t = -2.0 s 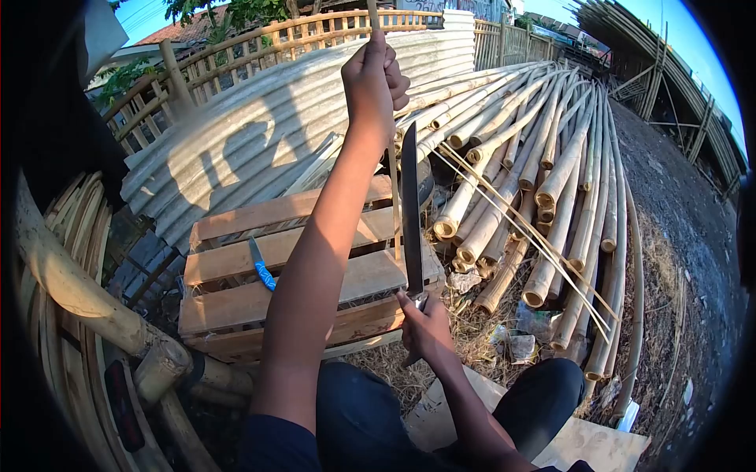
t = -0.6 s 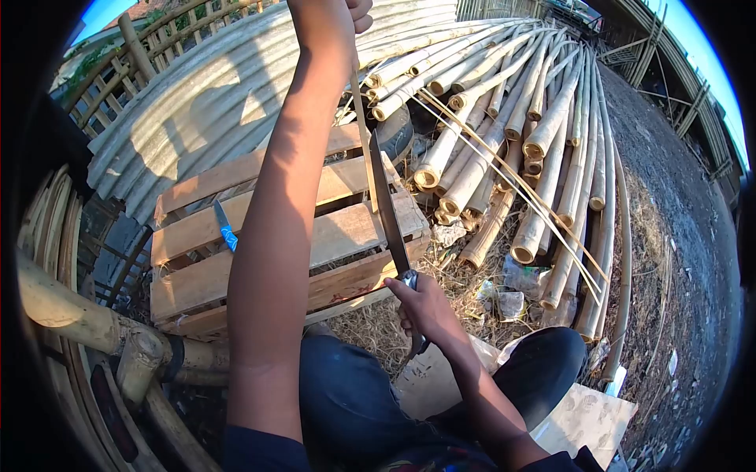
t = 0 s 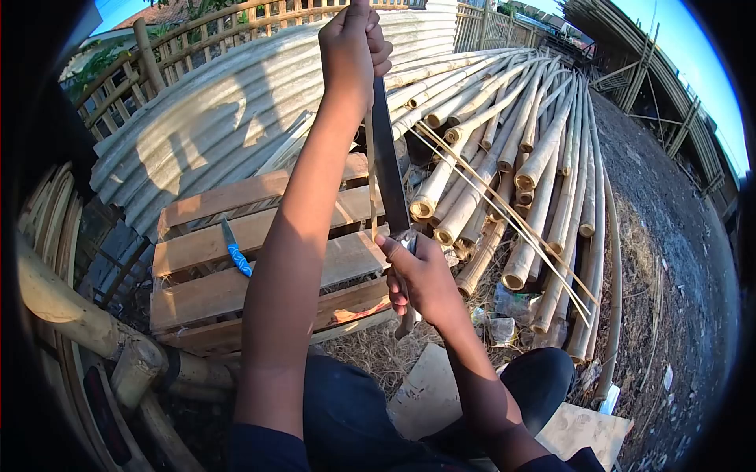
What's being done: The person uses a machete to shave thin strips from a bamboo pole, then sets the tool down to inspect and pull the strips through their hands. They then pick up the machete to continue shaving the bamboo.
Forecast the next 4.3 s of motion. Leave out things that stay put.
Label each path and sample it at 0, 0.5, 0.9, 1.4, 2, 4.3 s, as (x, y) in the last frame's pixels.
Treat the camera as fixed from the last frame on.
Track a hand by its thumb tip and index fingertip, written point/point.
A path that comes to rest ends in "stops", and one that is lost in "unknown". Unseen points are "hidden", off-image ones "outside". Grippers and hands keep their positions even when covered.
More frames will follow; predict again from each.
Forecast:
machete: (393, 198) (388, 229) (387, 246) (392, 236) (421, 252) hidden
thin bamboo strip: (369, 127) (377, 129) (371, 131) (366, 119) (366, 100) hidden
left hand: outside/(364, 26) outside/(380, 27) outside/(364, 26) outside/(357, 24) (350, 7)/(363, 24) unknown
right hand: (380, 245)/(394, 268) (377, 268)/(384, 292) (377, 280)/(388, 301) (382, 276)/(391, 297) (416, 291)/(418, 309) unknown

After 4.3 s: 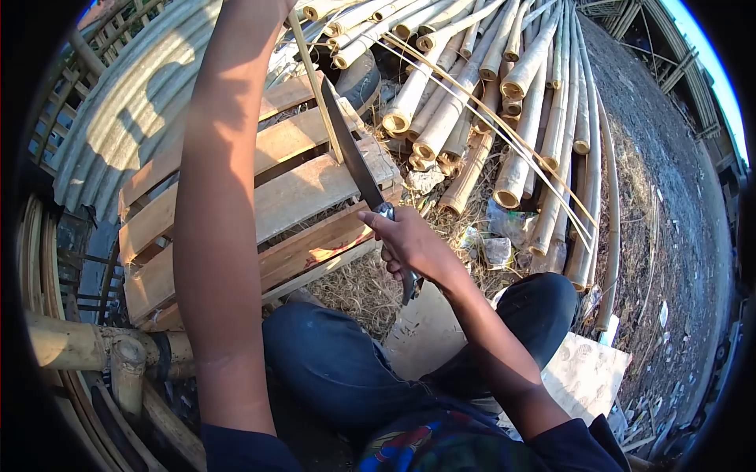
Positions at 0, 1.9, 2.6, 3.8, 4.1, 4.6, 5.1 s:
machete: hidden (361, 183) (359, 174) (355, 166) (357, 162) (366, 170) (360, 178)
thin bamboo strip: hidden (299, 57) (276, 51) (290, 53) (298, 46) (299, 40) (282, 48)

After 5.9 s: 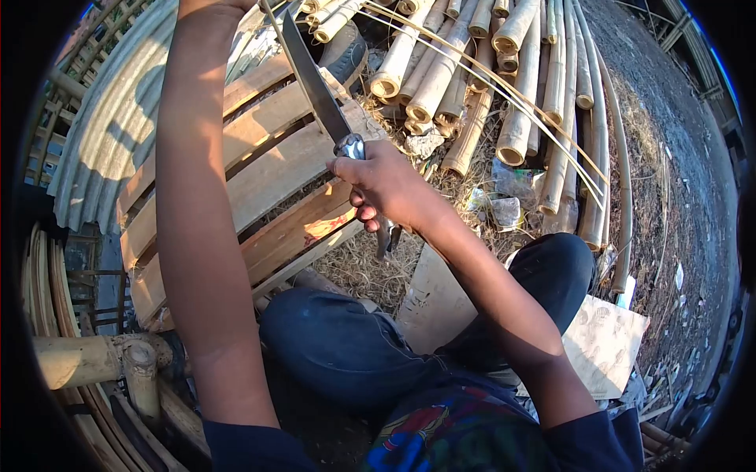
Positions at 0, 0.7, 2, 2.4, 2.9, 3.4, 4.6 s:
machete: (333, 122) (336, 131) (348, 146) (329, 111) (326, 118) (350, 138) (350, 149)
thin bamboo strip: (270, 18) (249, 27) (268, 38) (263, 34) (259, 45) (270, 35) (275, 25)
right hand: (332, 172)/(343, 188) (337, 176)/(345, 191) (346, 182)/(359, 192) (330, 147)/(351, 169) (325, 171)/(341, 178) (359, 173)/(370, 184) (347, 190)/(363, 204)

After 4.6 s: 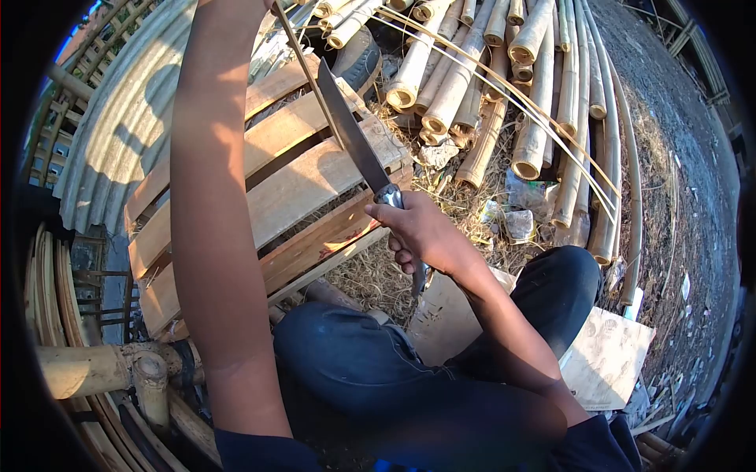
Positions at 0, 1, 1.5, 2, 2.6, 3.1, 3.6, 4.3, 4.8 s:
machete: (371, 169) (359, 157) hidden hidden (364, 138) (365, 157) (366, 174) (341, 126) (362, 173)
thin bamboo strip: (292, 35) (286, 62) hidden hidden (256, 60) (271, 59) (283, 59) (280, 41) (289, 41)
right hand: (368, 212)/(383, 226) (358, 200)/(370, 215) unknown

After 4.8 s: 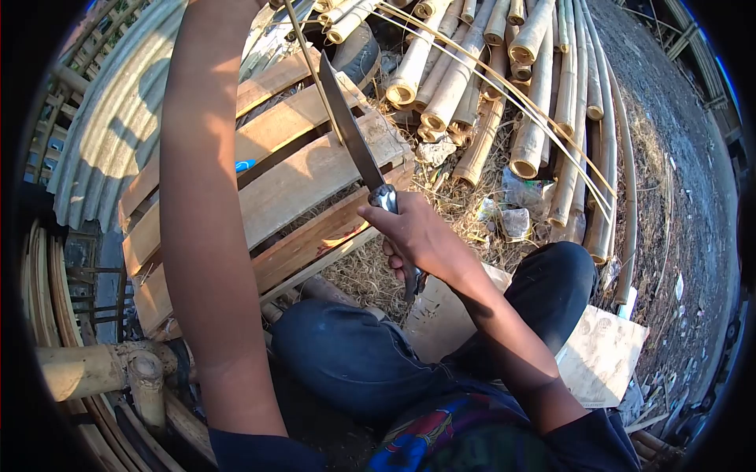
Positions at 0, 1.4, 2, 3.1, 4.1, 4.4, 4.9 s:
machete: (366, 168) (370, 161) (368, 156) (348, 132) (354, 141) (354, 133) (349, 143)
thin bamboo strip: (298, 31) (271, 14) (240, 7) (267, 8) (274, 2) (282, 3) (239, 19)
right hand: (364, 209)/(382, 228) (368, 199)/(383, 218) (370, 193)/(378, 210) (354, 197)/(365, 219) (347, 199)/(356, 217) (346, 187)/(356, 216) (339, 190)/(353, 215)

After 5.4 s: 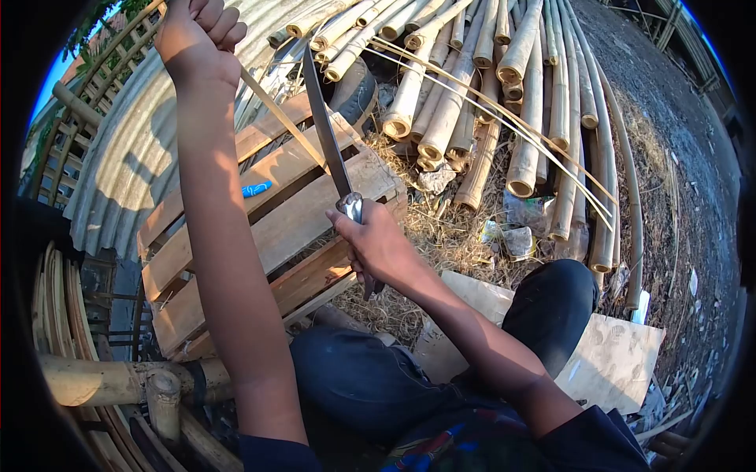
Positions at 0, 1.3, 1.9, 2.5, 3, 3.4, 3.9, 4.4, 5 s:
machete: (335, 168) (334, 175) (343, 187) (349, 187) (332, 161) (349, 192) (343, 177) (362, 195) (353, 177)
thin bamboo strip: (247, 78) (231, 79) (247, 81) (261, 77) (261, 69) (244, 68) (262, 67) (269, 73) (266, 74)
left hand: outside/(190, 15) outside/(173, 31) outside/(180, 27) outside/(198, 13) outside/(206, 1) outside/(182, 22) outside/(206, 4) outside/(197, 8) outside/(212, 2)
right hand: (337, 217)/(349, 238) (340, 230)/(364, 245) (347, 234)/(369, 251) (350, 234)/(370, 257) (339, 218)/(353, 234) (352, 238)/(371, 256) (338, 227)/(353, 247) (369, 239)/(383, 249) (349, 212)/(355, 225)

